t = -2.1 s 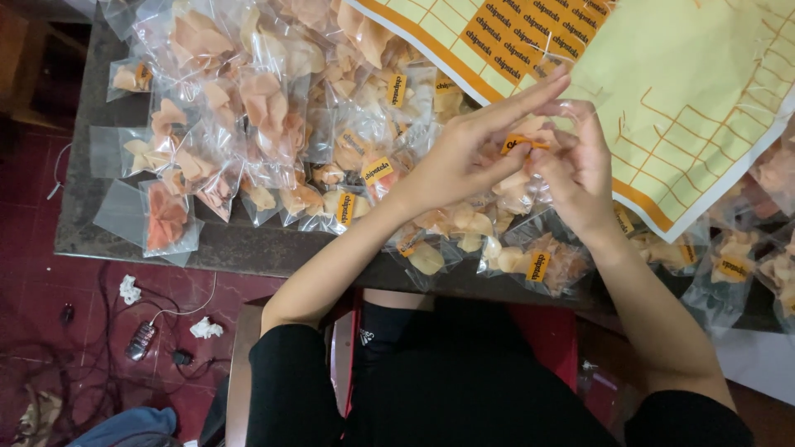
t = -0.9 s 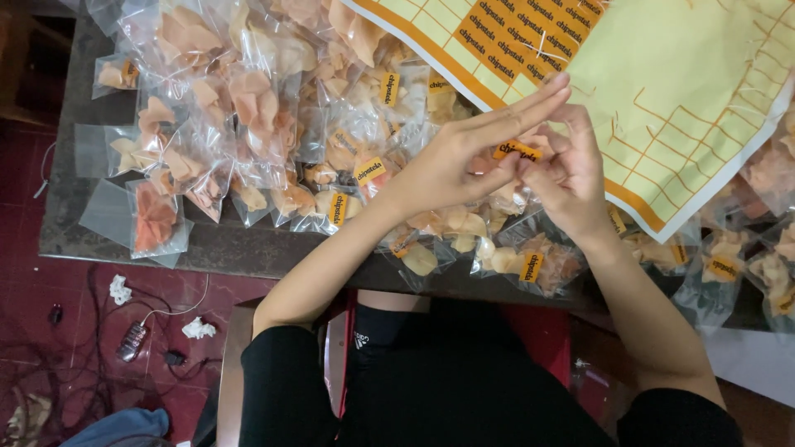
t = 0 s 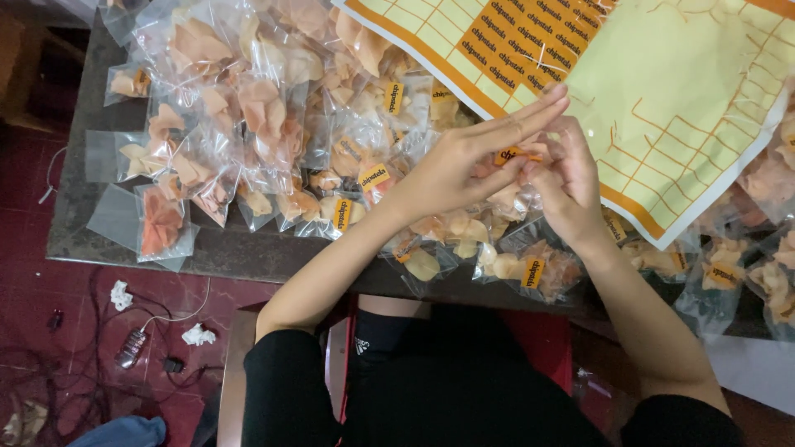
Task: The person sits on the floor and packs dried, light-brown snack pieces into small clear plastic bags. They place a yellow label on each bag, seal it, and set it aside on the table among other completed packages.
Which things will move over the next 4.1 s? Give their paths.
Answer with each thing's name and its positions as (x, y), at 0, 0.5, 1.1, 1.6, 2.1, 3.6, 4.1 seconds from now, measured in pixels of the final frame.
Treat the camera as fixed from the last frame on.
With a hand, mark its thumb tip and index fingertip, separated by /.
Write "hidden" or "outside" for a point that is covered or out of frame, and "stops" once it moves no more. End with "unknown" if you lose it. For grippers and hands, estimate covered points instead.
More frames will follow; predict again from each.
clear bag of snack chips: (530, 154) (527, 141) (653, 23) (628, 17) stops
yellow sticker sheet: (615, 75) (615, 75) (615, 75) (615, 75) (617, 61) (600, 73) (586, 71)
orange chipstela label: hidden hidden hidden hidden (532, 73) hidden (538, 122)
left hand: (530, 161)/(553, 112) (497, 138)/(533, 83) (499, 105)/(489, 39) (484, 113)/(488, 81) (487, 99)/(502, 68) (517, 144)/(545, 96) (513, 146)/(559, 102)
right hand: (525, 160)/(533, 118) (518, 155)/(538, 106) (640, 118)/(730, 66) (530, 141)/(549, 81) (506, 150)/(518, 102) (531, 134)/(549, 105) (537, 133)/(543, 126)

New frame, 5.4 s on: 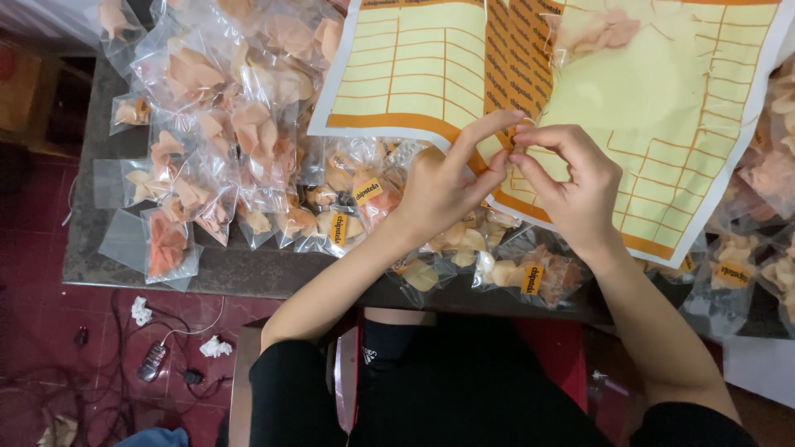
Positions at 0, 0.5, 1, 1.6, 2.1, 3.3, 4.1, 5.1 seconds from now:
yellow sticker sheet: (559, 87) (558, 85) (555, 83) (572, 69) stops
orange chipstela label: (511, 137) (514, 141) (537, 135) (508, 165) (496, 164) (525, 155) (466, 195) (312, 206)
left hand: (504, 154)/(514, 117) (500, 154)/(512, 121) (495, 144)/(483, 89) (441, 116)/(418, 52) (457, 119)/(468, 100) (481, 149)/(485, 156) (358, 191)/(359, 177) (271, 197)/(252, 170)
right hand: (513, 149)/(519, 137) (514, 148)/(523, 137) (545, 133)/(549, 141) (512, 162)/(514, 166) (509, 166)/(506, 158) (536, 154)/(539, 146) (469, 207)/(458, 204) (348, 237)/(316, 225)

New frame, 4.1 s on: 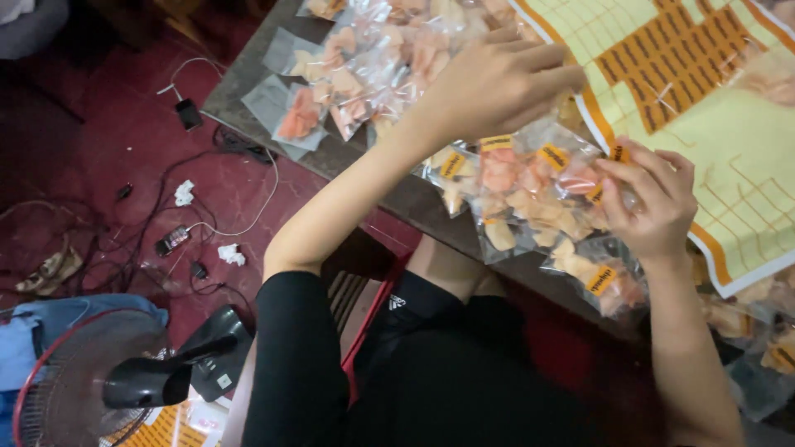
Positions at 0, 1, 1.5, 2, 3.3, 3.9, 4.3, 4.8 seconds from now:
orange chipstela label: (620, 154) (491, 111) (596, 74) hidden (732, 99) (729, 119) (676, 146) (663, 140)
clear bag of pinkish snack chips: (445, 22) (445, 22) (485, 65) (610, 124) (652, 117) (649, 110) stops
left hand: (570, 93)/(573, 85) (420, 110)/(439, 71) (465, 76)/(473, 27) (622, 115)/(621, 35) (655, 131)/(682, 86) (648, 124)/(673, 75) (644, 133)/(673, 83) (648, 133)/(678, 84)
right hand: (612, 169)/(601, 164) (492, 155)/(478, 130) (529, 150)/(594, 85) (626, 138)/(751, 73) (672, 137)/outside (696, 140)/(783, 108) (669, 144)/(699, 132) (667, 142)/(682, 144)

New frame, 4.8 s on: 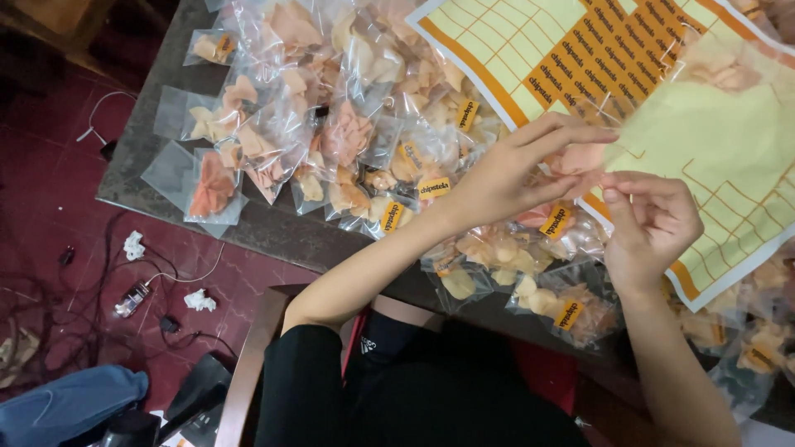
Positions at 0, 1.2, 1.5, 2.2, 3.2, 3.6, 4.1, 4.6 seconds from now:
orange chipstela label: (605, 181) (639, 182) (630, 173) (622, 174) (657, 172) (679, 171) (676, 152) (697, 134)
clear bag of pinkish snack chips: (579, 151) (588, 165) (591, 174) (597, 172) (538, 168) (581, 179) (587, 171) (585, 169)
left hand: (586, 183)/(609, 137) (588, 197)/(612, 153) (591, 204)/(614, 156) (597, 195)/(619, 147) (544, 156)/(570, 105) (590, 172)/(622, 133) (598, 200)/(624, 147) (597, 200)/(625, 137)
right hand: (609, 182)/(625, 187) (649, 174)/(669, 174) (633, 177)/(656, 147) (624, 178)/(635, 162) (632, 198)/(644, 175) (580, 204)/(675, 168) (592, 199)/(686, 164) (605, 183)/(696, 151)

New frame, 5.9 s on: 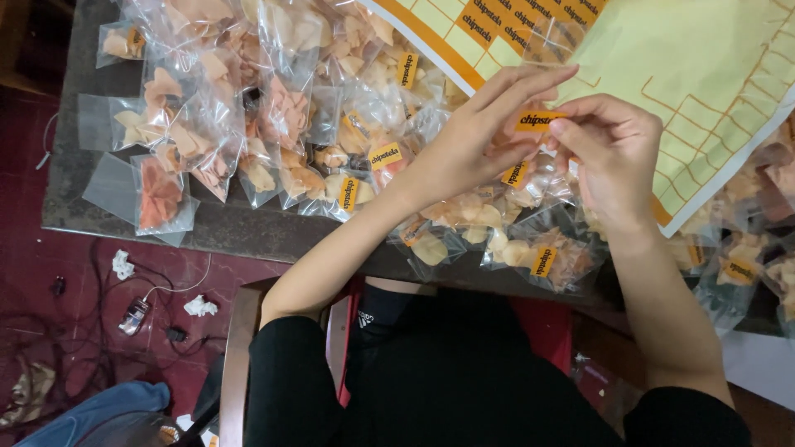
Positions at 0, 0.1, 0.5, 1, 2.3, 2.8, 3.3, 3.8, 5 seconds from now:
orange chipstela label: (538, 120) (537, 121) (539, 118) (544, 115) (539, 119) (524, 114) (523, 115) (517, 116) (502, 103)
clear bag of pinkish snack chips: (532, 114) (532, 114) (533, 114) (539, 110) (533, 110) (524, 108) (524, 106) (510, 117) (508, 116)
left hand: (544, 143)/(567, 70) (542, 142)/(567, 72) (540, 134)/(571, 76) (535, 116)/(572, 78) (550, 129)/(569, 89) (538, 123)/(550, 88) (541, 129)/(541, 85) (534, 126)/(542, 131) (516, 112)/(516, 112)
right hand: (549, 123)/(553, 115) (549, 122)/(552, 115) (548, 118)/(553, 112) (551, 117)/(555, 114) (555, 120)/(604, 94) (551, 125)/(605, 93) (538, 129)/(578, 91) (542, 125)/(558, 119) (521, 155)/(527, 139)

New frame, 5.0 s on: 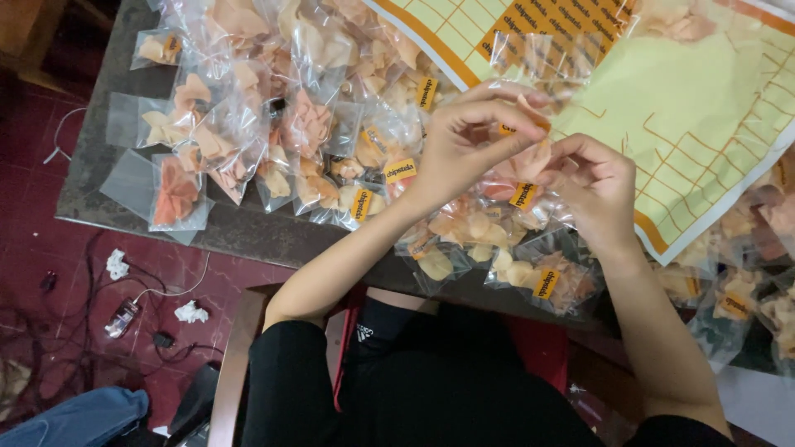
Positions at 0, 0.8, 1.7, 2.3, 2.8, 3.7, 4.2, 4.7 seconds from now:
orange chipstela label: (522, 127) (525, 128) (548, 148) (553, 149) (532, 152) (514, 189) (434, 347) outside
clear bag of pinkish snack chips: (524, 139) (531, 136) (537, 160) (537, 161) (534, 164) (521, 194) (441, 351) outside
left hand: (534, 135)/(535, 136) (548, 132)/(547, 101) (547, 133)/(574, 121) (548, 148)/(574, 133) (561, 161)/(579, 149) (543, 201)/(554, 192) (443, 368)/(453, 350) outside
right hand: (534, 177)/(540, 163) (563, 151)/(565, 155) (567, 142)/(579, 120) (557, 145)/(584, 118) (554, 156)/(576, 131) (519, 201)/(542, 162) (445, 339)/(436, 299) (445, 421)/(425, 399)

